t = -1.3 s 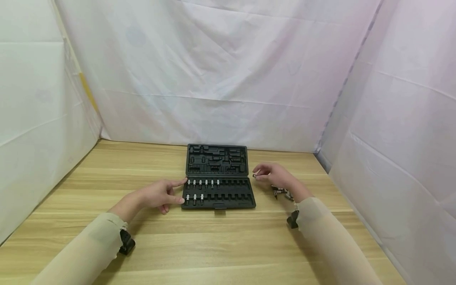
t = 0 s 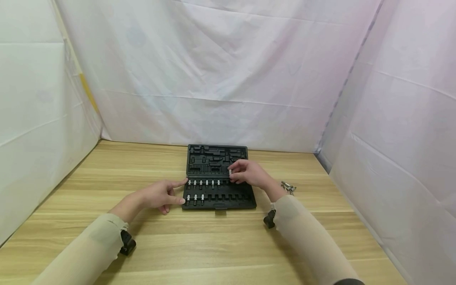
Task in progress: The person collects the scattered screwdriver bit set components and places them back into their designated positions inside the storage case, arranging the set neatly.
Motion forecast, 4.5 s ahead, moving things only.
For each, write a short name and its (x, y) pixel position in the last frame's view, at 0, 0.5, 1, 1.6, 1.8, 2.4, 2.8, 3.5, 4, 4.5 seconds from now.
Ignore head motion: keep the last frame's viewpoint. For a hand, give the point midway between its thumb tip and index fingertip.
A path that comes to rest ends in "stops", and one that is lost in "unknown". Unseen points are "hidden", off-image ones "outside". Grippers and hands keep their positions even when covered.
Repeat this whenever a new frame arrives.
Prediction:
silver socket screwdriver bit: (230, 173) (225, 179) (225, 181) stops
right hand: (229, 174) (224, 179) (223, 182) (224, 181) stops

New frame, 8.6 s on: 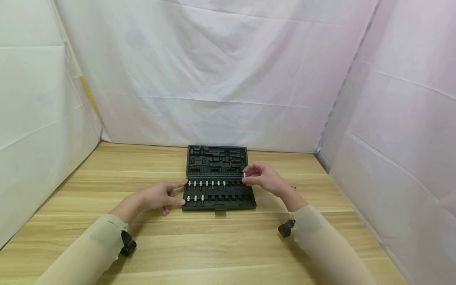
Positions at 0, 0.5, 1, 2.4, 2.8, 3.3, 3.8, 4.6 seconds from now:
silver socket screwdriver bit: (244, 177) (235, 177) (230, 181) stops
right hand: (244, 177) (235, 179) (229, 182) (228, 178) stops

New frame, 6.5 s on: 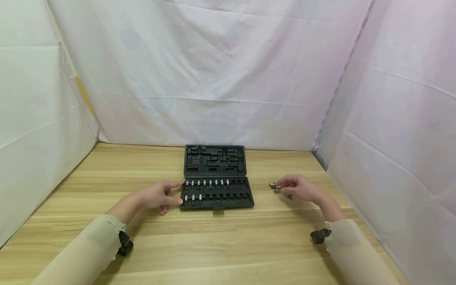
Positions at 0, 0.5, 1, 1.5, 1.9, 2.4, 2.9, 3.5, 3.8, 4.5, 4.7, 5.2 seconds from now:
silver socket screwdriver bit: hidden (290, 192) (290, 192) (292, 192) (286, 184) (266, 178) (254, 176) (245, 175) (242, 176) (234, 180) stops
right hand: (279, 189) (294, 195) (295, 199) (295, 198) (287, 186) (268, 178) (254, 175) (244, 176) (241, 176) (233, 180) stops

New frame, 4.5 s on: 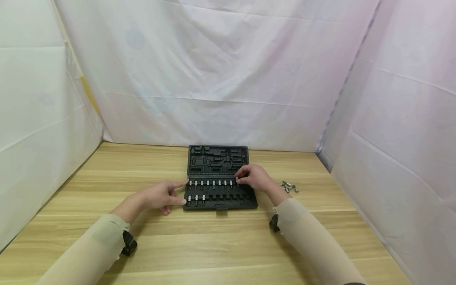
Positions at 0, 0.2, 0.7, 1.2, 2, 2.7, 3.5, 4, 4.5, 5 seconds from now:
right hand: (237, 180) (237, 181) (237, 181) (235, 177) (237, 177) (236, 178) (239, 175) (263, 171) (286, 185) (293, 197)

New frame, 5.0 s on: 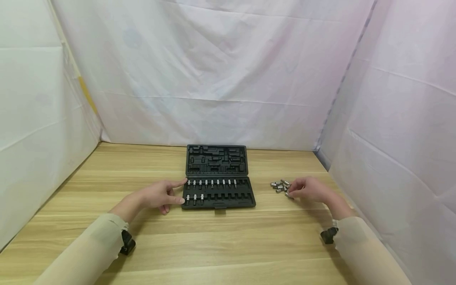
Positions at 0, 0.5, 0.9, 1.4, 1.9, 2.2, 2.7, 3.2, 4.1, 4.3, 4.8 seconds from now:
silver socket screwdriver bit: (289, 196) (288, 196) (280, 192) (271, 183) (265, 179) (260, 178) (247, 178) (240, 180) stops
right hand: (290, 195) (289, 198) (282, 193) (271, 185) (266, 178) (260, 177) (247, 179) (241, 181) stops

